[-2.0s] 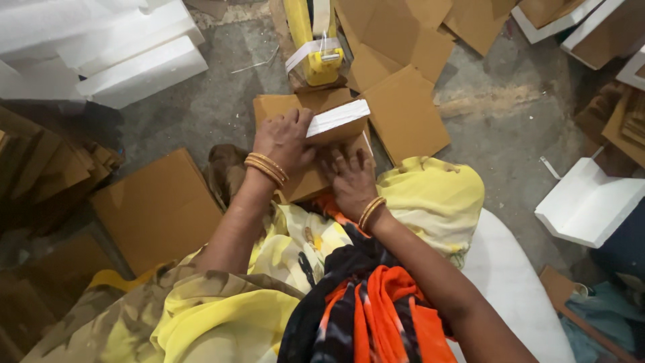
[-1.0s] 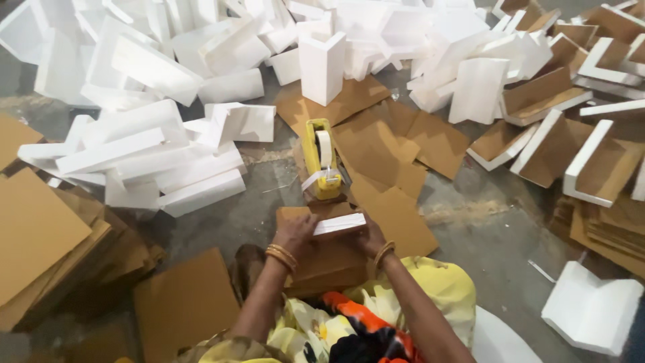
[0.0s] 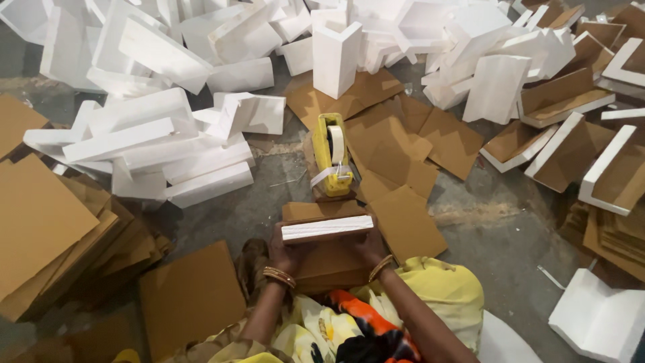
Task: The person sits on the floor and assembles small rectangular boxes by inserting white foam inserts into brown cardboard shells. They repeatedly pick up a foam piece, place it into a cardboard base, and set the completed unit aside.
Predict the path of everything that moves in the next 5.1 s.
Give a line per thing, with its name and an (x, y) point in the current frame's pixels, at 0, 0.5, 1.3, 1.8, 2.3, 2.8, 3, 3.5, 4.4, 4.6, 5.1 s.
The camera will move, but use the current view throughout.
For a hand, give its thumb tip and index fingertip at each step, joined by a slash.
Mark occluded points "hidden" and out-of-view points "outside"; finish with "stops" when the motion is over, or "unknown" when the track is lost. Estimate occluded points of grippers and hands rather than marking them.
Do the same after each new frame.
left hand: (317, 240)/(295, 225) (311, 238)/(295, 229) (310, 235)/(292, 224) (293, 237)/(285, 221) (296, 247)/(285, 225) (306, 240)/(286, 229) (303, 239)/(287, 228) (306, 236)/(287, 225) (301, 237)/(278, 223) (299, 245)/(281, 227) (287, 245)/(276, 228)
right hand: (341, 236)/(354, 220) (344, 231)/(354, 220) (340, 233)/(352, 219) (341, 236)/(355, 217) (339, 241)/(354, 222) (338, 242)/(353, 223) (338, 244)/(351, 226) (339, 238)/(350, 223) (331, 242)/(341, 227) (332, 243)/(342, 228) (331, 241)/(346, 222)

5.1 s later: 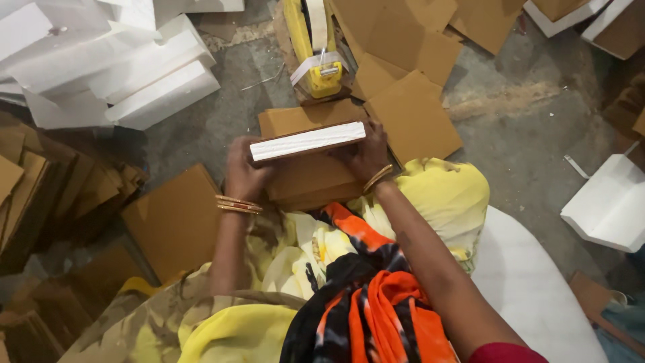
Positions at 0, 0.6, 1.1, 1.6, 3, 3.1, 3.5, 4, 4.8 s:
left hand: (277, 161)/(262, 142) (316, 152)/(308, 126) (325, 146)/(307, 129) (317, 147)/(307, 128) (316, 151)/(308, 129) (319, 148)/(305, 129) (320, 146)/(304, 118) (316, 149)/(306, 122) (313, 147)/(307, 128)
right hand: (329, 152)/(345, 128) (341, 152)/(340, 131) (329, 66)/(327, 69) (352, 149)/(352, 147) (348, 132)/(345, 118) (346, 139)/(343, 123) (348, 151)/(353, 139) (348, 147)/(360, 116) (333, 104)/(338, 66)

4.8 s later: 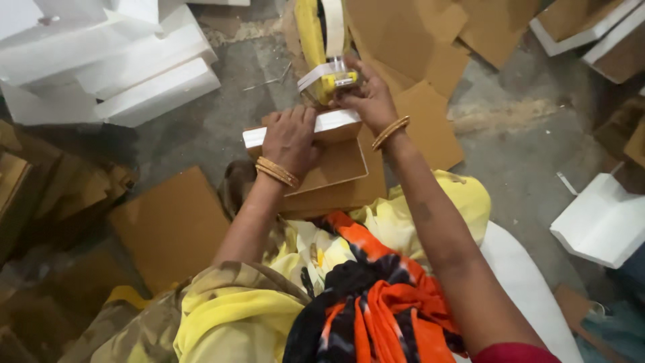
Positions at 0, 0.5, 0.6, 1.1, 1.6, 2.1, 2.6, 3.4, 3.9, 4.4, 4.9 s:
white foam corner piece with brown cardboard lining: (316, 143) (322, 156) (323, 159) (319, 157) (323, 154) (346, 151) (369, 128) (369, 129) (367, 137) (368, 154) (368, 163)
left hand: (318, 144)/(312, 124) (314, 153)/(318, 136) (319, 150)/(323, 135) (315, 155)/(323, 135) (313, 155)/(316, 128) (302, 147)/(308, 127) (320, 129)/(326, 108) (339, 134)/(330, 113) (325, 140)/(332, 115) (336, 158)/(327, 135) (341, 172)/(337, 141)
right hand: (339, 100)/(346, 60) (348, 125)/(355, 94) (352, 131)/(355, 100) (372, 122)/(368, 108) (365, 147)/(369, 128) (380, 74)/(372, 69) (343, 145)/(341, 139) (350, 147)/(351, 139) (339, 101)/(345, 52) (337, 124)/(343, 73) (339, 133)/(336, 90)

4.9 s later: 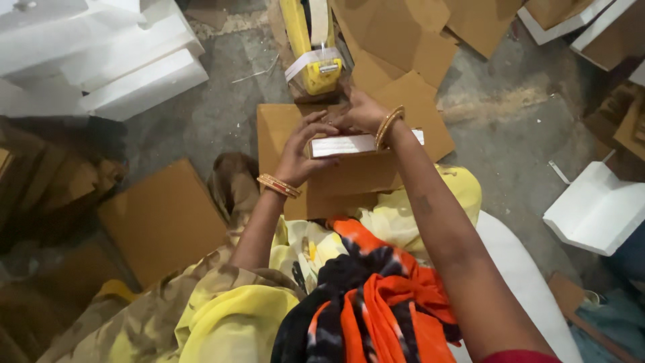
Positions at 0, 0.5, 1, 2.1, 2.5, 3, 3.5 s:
white foam corner piece with brown cardboard lining: (363, 154) (363, 158) (360, 107) (314, 138) (312, 144) (313, 144) (309, 130)
left hand: (336, 164)/(332, 132) (324, 151)/(325, 133) (338, 152)/(320, 124) (315, 147)/(300, 119) (322, 137)/(305, 120) (307, 133)/(306, 120) (317, 123)/(302, 106)
right hand: (333, 124)/(330, 81) (330, 114)/(341, 86) (383, 128)/(395, 113) (361, 103)/(343, 78) (362, 101)/(343, 81) (331, 53)/(329, 56) (340, 127)/(340, 123)

